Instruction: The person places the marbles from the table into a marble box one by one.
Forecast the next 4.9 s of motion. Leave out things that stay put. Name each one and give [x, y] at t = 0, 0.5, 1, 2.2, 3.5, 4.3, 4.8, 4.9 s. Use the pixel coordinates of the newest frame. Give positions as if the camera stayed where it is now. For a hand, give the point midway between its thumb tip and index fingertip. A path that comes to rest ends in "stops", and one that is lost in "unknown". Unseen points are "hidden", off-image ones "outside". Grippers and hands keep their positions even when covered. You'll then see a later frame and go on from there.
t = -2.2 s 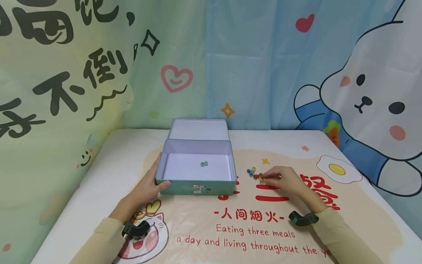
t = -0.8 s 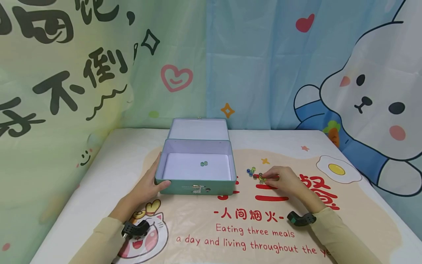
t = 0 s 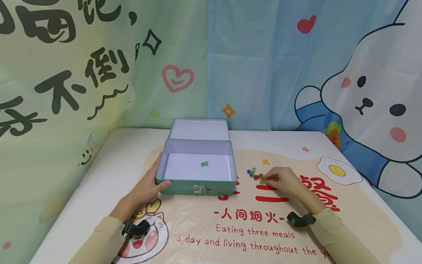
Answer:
yellow-green glass marble: [264, 178] [264, 177] [260, 174] [246, 167] [231, 158] [216, 150] [208, 145] [207, 144]
right hand: [267, 179] [267, 178] [263, 175] [250, 167] [235, 158] [221, 151] [212, 145] [210, 144]

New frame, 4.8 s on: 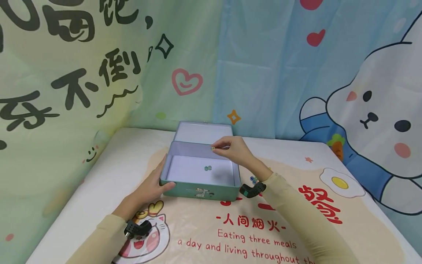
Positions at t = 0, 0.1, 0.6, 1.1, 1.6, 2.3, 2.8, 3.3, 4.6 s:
yellow-green glass marble: [214, 149] [213, 148] [207, 146] [205, 151] [204, 157] [204, 160] [205, 162] stops
right hand: [218, 149] [216, 148] [212, 146] [210, 151] [209, 158] stops

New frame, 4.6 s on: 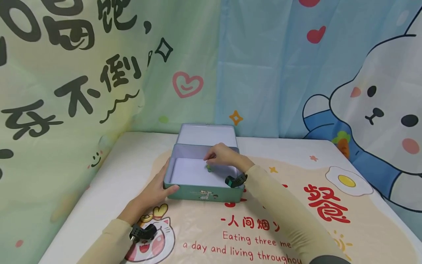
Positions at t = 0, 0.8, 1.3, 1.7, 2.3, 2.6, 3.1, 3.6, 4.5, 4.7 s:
right hand: [211, 161] [218, 157] [233, 158] [252, 160] [271, 172] [273, 175] [272, 179] stops

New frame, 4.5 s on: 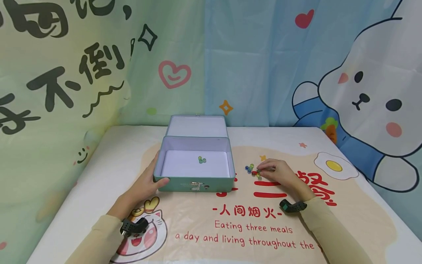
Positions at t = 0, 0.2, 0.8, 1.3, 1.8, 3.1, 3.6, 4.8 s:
blue-green glass marble: [258, 171] [258, 171] [259, 167] [259, 166] [256, 164] [241, 164] [232, 160] [203, 145]
right hand: [262, 170] [262, 170] [263, 167] [262, 166] [260, 165] [245, 163] [237, 160] [209, 146]

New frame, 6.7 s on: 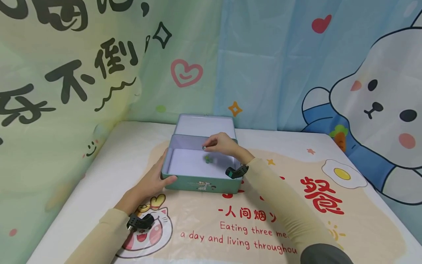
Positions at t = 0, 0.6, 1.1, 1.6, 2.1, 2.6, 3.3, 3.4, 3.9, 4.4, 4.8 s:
blue-green glass marble: [204, 148] [205, 151] [207, 154] [208, 156] [209, 156] [209, 156] [209, 156] [209, 156] [209, 157] [212, 160] [212, 160]
right hand: [210, 149] [210, 151] [213, 155] [214, 156] [214, 156] [214, 156] [215, 157] [215, 156] [215, 156] [213, 155] [211, 153]

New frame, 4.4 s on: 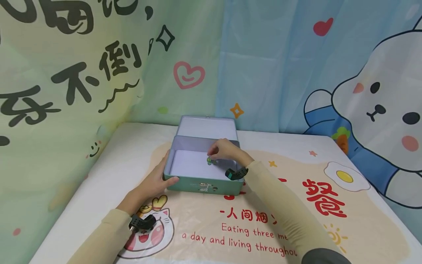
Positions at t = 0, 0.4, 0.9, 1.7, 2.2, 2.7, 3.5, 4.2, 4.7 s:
right hand: [214, 156] [213, 154] [214, 150] [223, 149] [237, 149] [256, 154] [271, 173] [272, 183] [272, 183]

